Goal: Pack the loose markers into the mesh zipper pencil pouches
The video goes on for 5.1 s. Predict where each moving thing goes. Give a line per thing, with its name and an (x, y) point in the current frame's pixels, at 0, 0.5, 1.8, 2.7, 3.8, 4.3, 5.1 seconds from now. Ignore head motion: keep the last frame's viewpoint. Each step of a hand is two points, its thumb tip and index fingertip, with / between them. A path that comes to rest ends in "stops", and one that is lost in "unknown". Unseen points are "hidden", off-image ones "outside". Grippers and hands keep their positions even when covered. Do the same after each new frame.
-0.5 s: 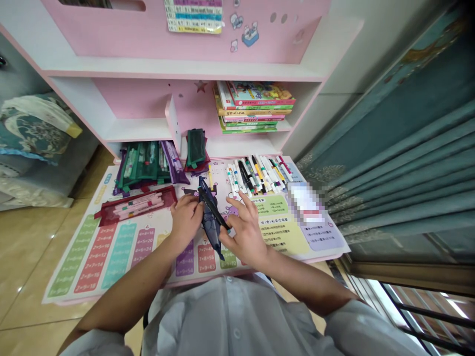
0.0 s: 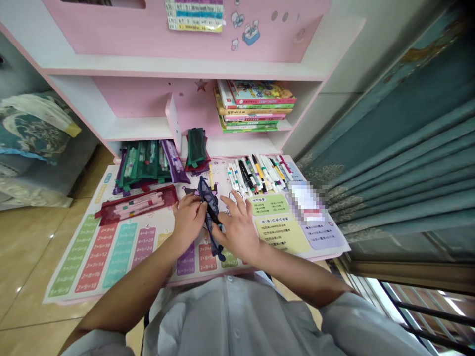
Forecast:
dark marker with green band: (251, 169) (251, 169) (252, 169) (205, 199) (206, 199) (206, 199) hidden
yellow and black marker: (259, 170) (259, 170) (259, 170) (259, 170) (259, 167) (260, 165) (208, 206)
right hand: (215, 222)/(218, 223) (209, 227)/(211, 221) (256, 178)/(259, 181) (209, 213)/(212, 217) (257, 173)/(262, 172) (261, 172)/(261, 175) (212, 217)/(214, 221)

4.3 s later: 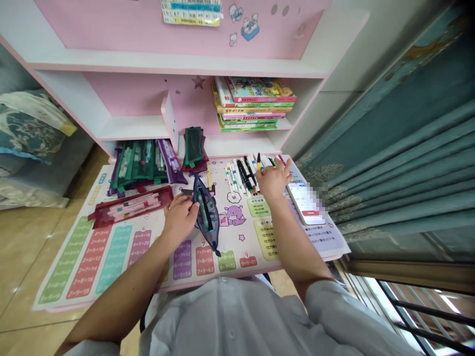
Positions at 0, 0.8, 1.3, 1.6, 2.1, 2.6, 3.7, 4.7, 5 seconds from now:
yellow and black marker: (259, 165) (205, 208) (209, 216) stops
black marker: (243, 174) (243, 174) (243, 174) (243, 174) (240, 173) (241, 174) (205, 209) stops
right hand: (260, 172)/(259, 175) (209, 219)/(211, 223) (223, 191)/(226, 194) (247, 185)/(253, 183) (247, 189)/(252, 187) (244, 189)/(247, 190) (208, 230)/(212, 227) (238, 179)/(242, 177) (235, 179)/(237, 180)

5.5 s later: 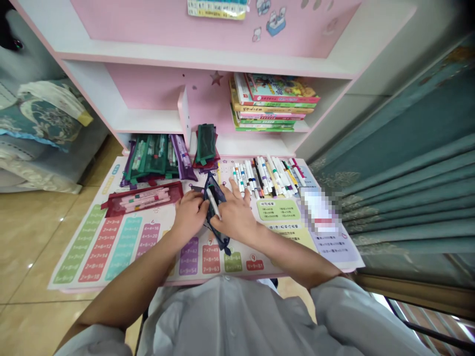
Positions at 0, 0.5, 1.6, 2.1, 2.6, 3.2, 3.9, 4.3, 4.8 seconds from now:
slim black marker: (258, 176) (258, 176) (254, 172) (219, 202) (218, 205) (217, 208) (217, 208) (217, 208) hidden
white marker with black band: hidden hidden hidden hidden (250, 175) (250, 175) (249, 172) (234, 181) (218, 199)
right hand: (216, 216)/(216, 213) (213, 211)/(218, 211) (254, 178)/(259, 177) (223, 215)/(225, 217) (218, 213)/(220, 212) (249, 182)/(257, 179) (249, 181)/(258, 178) (238, 192)/(242, 197) (221, 212)/(222, 207)

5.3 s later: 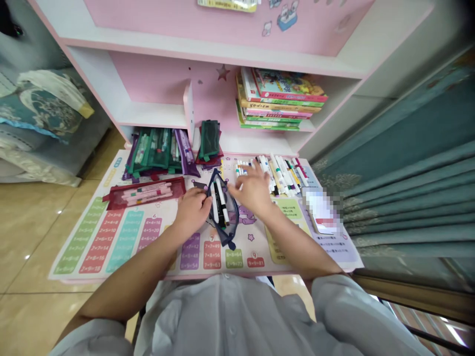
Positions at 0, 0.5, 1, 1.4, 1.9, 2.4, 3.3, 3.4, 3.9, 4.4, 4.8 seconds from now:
white marker with dark band: (254, 173) (253, 171) (234, 178) (220, 195) (218, 196) (217, 195) (217, 195) (217, 195) hidden hidden hidden
white marker with green band: hidden hidden hidden (244, 173) (244, 173) (244, 173) (237, 178) (239, 178) (228, 192) (221, 194) (219, 202)
right hand: (231, 186)/(236, 190) (253, 179)/(260, 175) (238, 189)/(242, 195) (224, 209)/(229, 213) (220, 208)/(225, 212) (245, 178)/(245, 180) (236, 188)/(242, 183) (237, 188)/(243, 183) (231, 202)/(232, 205) (222, 207)/(224, 206) (225, 188)/(224, 194)

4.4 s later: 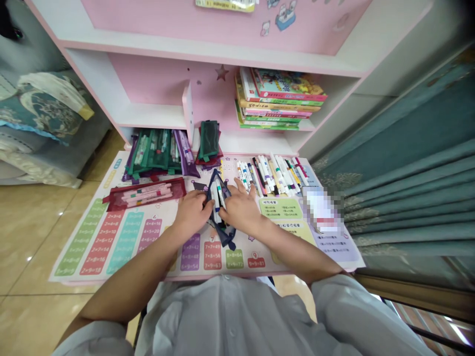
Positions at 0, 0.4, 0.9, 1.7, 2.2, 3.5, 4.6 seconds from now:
navy mesh zipper pouch: (220, 209) (217, 208) (214, 213) (210, 207) (203, 202) (204, 203) (208, 204)
white marker with green band: (220, 194) (219, 203) (223, 207) (222, 201) hidden hidden hidden
left hand: (211, 200)/(208, 206) (205, 200)/(207, 201) (204, 202)/(208, 203) (205, 191)/(208, 197) (240, 208)/(238, 206) (241, 201)/(242, 205) (234, 201)/(234, 207)
right hand: (222, 207)/(224, 206) (224, 188)/(224, 194) (235, 183)/(225, 175) (239, 202)/(239, 204) (240, 204)/(241, 205) (245, 204)/(246, 205) (245, 204)/(247, 206)

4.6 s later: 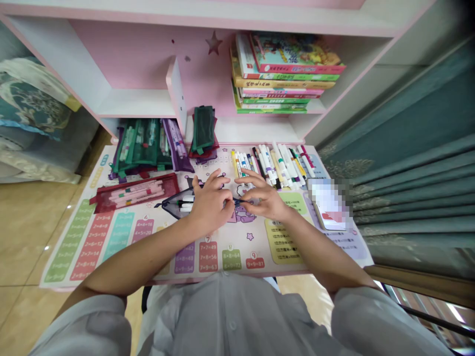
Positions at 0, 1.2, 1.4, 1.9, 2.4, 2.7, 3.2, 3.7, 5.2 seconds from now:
navy mesh zipper pouch: (200, 204) (203, 203) (203, 203) (204, 202) (205, 202) (208, 200) (210, 200) (211, 200) (215, 200)
left hand: (229, 200)/(230, 207) (222, 200)/(223, 207) (222, 200)/(222, 207) (220, 200)/(219, 207) (217, 199)/(217, 206) (215, 198)/(215, 205) (215, 198)/(214, 205) (209, 198)/(210, 205) (199, 195)/(198, 202)
right hand: (241, 203)/(243, 205) (243, 203)/(246, 205) (243, 203)/(246, 205) (244, 202)/(248, 205) (245, 202)/(249, 205) (247, 202)/(252, 205) stops

